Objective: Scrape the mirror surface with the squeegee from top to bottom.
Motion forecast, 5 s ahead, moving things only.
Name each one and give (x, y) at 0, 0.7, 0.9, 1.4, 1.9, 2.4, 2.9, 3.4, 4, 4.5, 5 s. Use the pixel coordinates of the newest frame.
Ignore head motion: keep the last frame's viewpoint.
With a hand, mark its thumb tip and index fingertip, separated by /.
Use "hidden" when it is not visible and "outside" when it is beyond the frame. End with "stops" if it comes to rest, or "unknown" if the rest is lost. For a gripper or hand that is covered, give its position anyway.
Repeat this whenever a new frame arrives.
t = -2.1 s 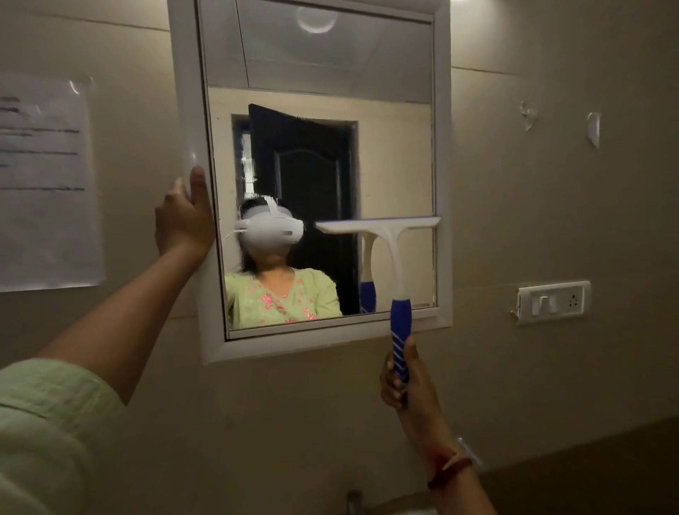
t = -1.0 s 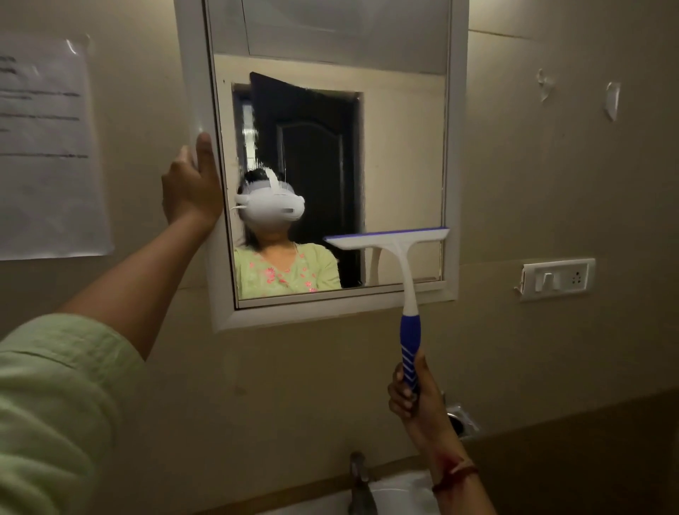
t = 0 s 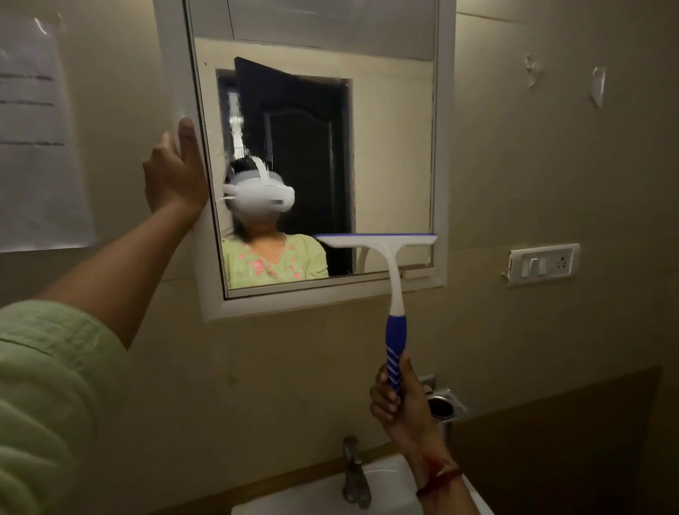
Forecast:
white and blue squeegee: (397, 302) (402, 250) (396, 176) outside outside outside outside (281, 11) (279, 99) (292, 178) (298, 251)
right hand: (403, 356)/(382, 379) (415, 311)/(387, 341) (410, 250)/(373, 286) (281, 58)/(274, 52) (273, 59)/(290, 15) (274, 71)/(294, 26) (278, 54)/(301, 5) (276, 92)/(300, 37) (266, 174)/(297, 127) (280, 247)/(305, 208) (288, 314)/(303, 277)

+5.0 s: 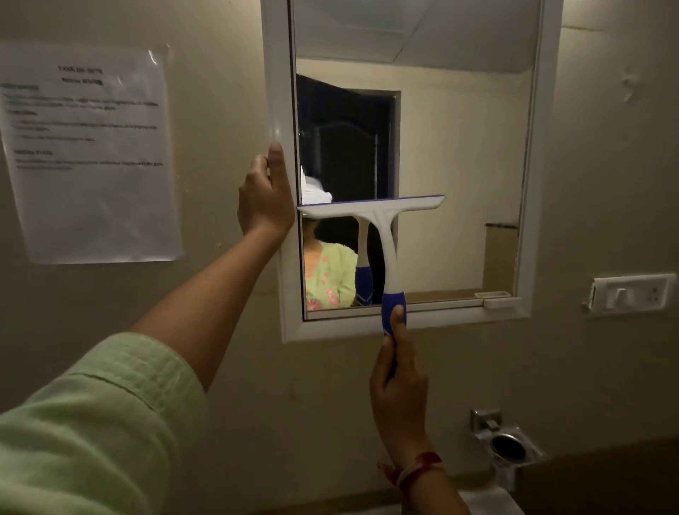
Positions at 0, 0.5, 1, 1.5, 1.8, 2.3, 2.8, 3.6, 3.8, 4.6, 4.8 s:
white and blue squeegee: (392, 279) (391, 343) (390, 377) (394, 384) (480, 263) (490, 13) (469, 1) (472, 63) (470, 89) (464, 192) (464, 218)
right hand: (379, 345)/(398, 308) (381, 405)/(396, 370) (385, 438)/(390, 401) (381, 449)/(398, 419) (448, 332)/(480, 298) (473, 95)/(504, 50) (454, 77)/(481, 37) (452, 135)/(484, 90) (452, 158)/(480, 115) (447, 256)/(467, 222) (447, 283)/(466, 250)

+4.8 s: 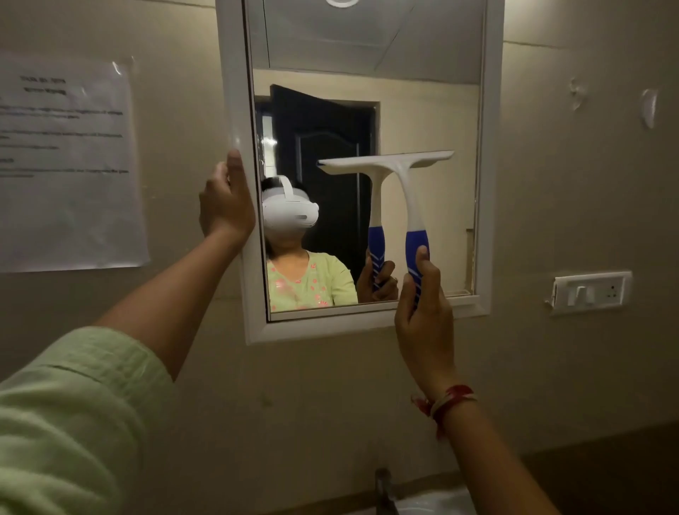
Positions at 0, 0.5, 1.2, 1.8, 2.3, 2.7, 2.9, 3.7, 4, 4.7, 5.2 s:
white and blue squeegee: (415, 219) (409, 283) (407, 350) (409, 366) (410, 373) (469, 196) (461, 109) (462, 38) (458, 61) (459, 142) (456, 210)
left hand: (229, 152)/(243, 173) (229, 150)/(249, 172) (231, 151)/(243, 184) (229, 151)/(242, 184) (230, 153)/(241, 188) (230, 152)/(241, 181) (229, 152)/(239, 182) (229, 151)/(242, 181) (230, 153)/(240, 186) (228, 152)/(240, 180) (230, 152)/(239, 181)
right hand: (402, 281)/(417, 248) (395, 345)/(410, 315) (390, 417)/(406, 382) (398, 433)/(412, 395) (397, 443)/(414, 409) (457, 264)/(473, 231) (453, 177)/(471, 139) (452, 97)/(467, 63) (446, 123)/(461, 87) (447, 202)/(466, 165) (446, 269)/(463, 233)

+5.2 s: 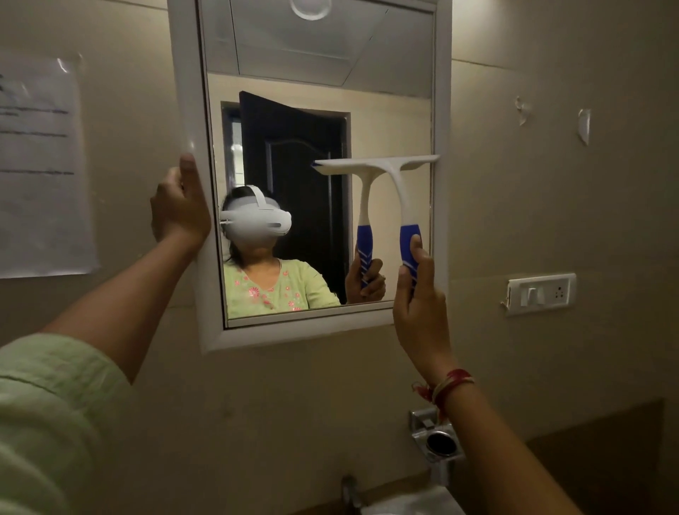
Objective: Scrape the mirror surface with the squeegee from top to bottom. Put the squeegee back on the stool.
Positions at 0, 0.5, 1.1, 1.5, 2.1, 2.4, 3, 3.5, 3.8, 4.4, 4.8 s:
white and blue squeegee: (407, 214) (408, 270) (401, 320) (402, 342) (406, 367) (412, 362) (398, 337) (383, 312) (384, 314) (313, 420) outside
left hand: (183, 154)/(195, 184) (184, 155)/(197, 181) (186, 156)/(194, 193) (184, 156)/(199, 184) (184, 157)/(195, 192) (184, 157)/(194, 192) (183, 156)/(200, 189) (183, 156)/(196, 193) (182, 154)/(180, 167) outside outside
right hand: (400, 271)/(414, 236) (398, 330)/(411, 294) (388, 384)/(398, 348) (388, 412)/(405, 370) (391, 443)/(416, 396) (401, 429)/(418, 389) (386, 406)/(408, 366) (365, 381)/(388, 346) (368, 399)/(372, 369) outside outside

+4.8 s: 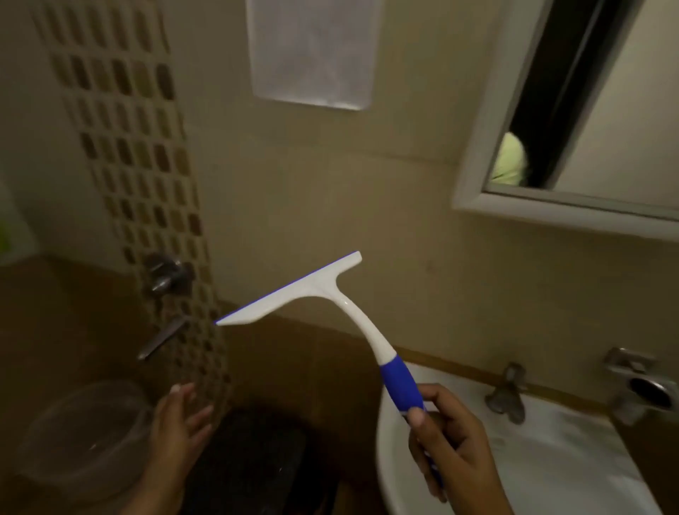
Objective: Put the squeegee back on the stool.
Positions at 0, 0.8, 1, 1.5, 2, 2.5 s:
white and blue squeegee: (377, 342) (232, 468) (241, 462) (246, 443) (244, 449) (251, 461)
left hand: (176, 385)/(187, 380) (125, 504)/(139, 493) (138, 495)/(153, 491) (169, 504)/(180, 510) outside outside
right hand: (406, 408)/(397, 402) (256, 503)/outside (255, 496)/(253, 514) (251, 460)/(247, 469) (249, 468)/(247, 475) (258, 489)/(256, 493)

